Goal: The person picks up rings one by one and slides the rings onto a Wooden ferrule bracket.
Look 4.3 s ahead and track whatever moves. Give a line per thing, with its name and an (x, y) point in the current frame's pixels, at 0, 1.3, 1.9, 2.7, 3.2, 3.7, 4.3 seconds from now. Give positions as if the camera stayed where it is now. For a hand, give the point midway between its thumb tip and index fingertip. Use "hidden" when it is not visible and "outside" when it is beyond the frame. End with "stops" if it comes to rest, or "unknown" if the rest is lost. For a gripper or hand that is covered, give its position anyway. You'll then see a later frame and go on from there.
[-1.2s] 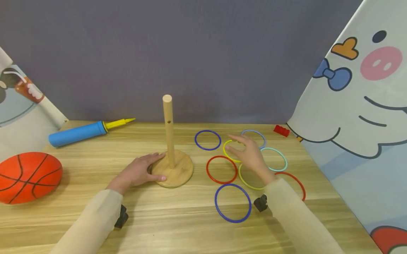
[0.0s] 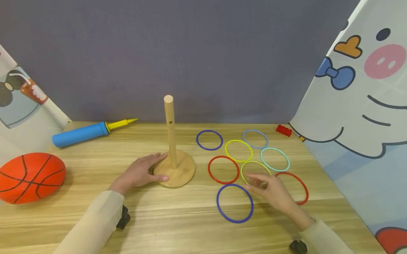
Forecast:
dark blue plastic ring: (235, 203) (234, 204) (230, 201) (230, 183) (223, 161) (215, 126) (173, 101)
right hand: (247, 182) (242, 191) (239, 188) (240, 170) (235, 145) (229, 110) (191, 89)

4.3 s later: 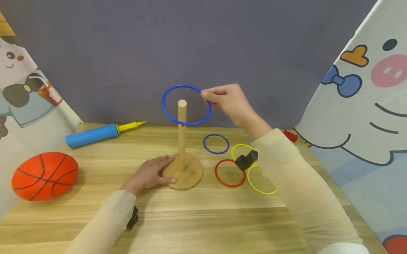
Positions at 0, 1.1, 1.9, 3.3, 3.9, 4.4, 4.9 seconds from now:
dark blue plastic ring: (186, 105) (184, 154) (186, 166) (183, 169) stops
right hand: (203, 94) (198, 143) (197, 156) (197, 157) (213, 152) (232, 155) (244, 161)

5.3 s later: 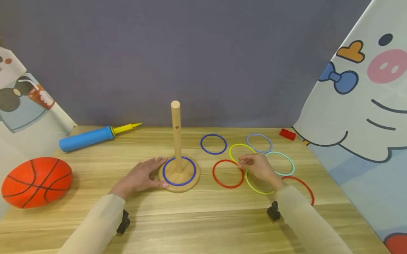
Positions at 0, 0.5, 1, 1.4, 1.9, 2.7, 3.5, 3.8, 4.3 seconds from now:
red plastic ring: (228, 174) (227, 176) (226, 179) (226, 179) (227, 175) (225, 175) (230, 164) (234, 151) (232, 120)
right hand: (241, 164) (237, 165) (234, 169) (234, 169) (236, 166) (233, 163) (238, 152) (243, 138) (242, 105)

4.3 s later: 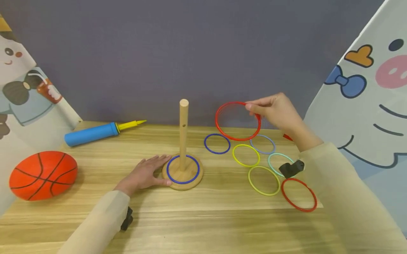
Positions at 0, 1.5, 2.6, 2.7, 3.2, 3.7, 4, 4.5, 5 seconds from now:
red plastic ring: (238, 121) (188, 123) (184, 165) (184, 165) (182, 168) stops
right hand: (248, 106) (200, 110) (193, 153) (192, 153) (192, 157) (191, 158) (193, 157) (208, 150) (226, 142)

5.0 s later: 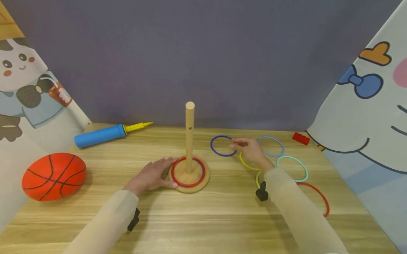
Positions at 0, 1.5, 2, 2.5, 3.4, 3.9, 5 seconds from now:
dark blue plastic ring: (224, 146) (223, 148) (223, 150) (224, 151) (232, 131) (222, 108) (190, 148)
right hand: (233, 144) (233, 142) (232, 142) (232, 140) (241, 114) (233, 90) (201, 135)

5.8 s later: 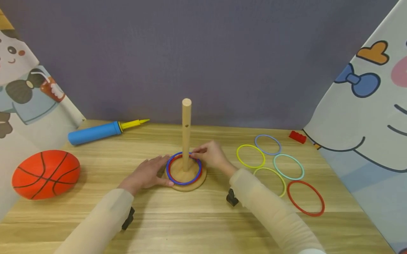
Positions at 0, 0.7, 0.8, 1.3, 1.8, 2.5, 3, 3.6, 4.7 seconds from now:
right hand: (193, 156) (193, 157) (193, 156) (197, 155) (212, 157) (249, 164) (275, 169) (285, 174) (277, 180)

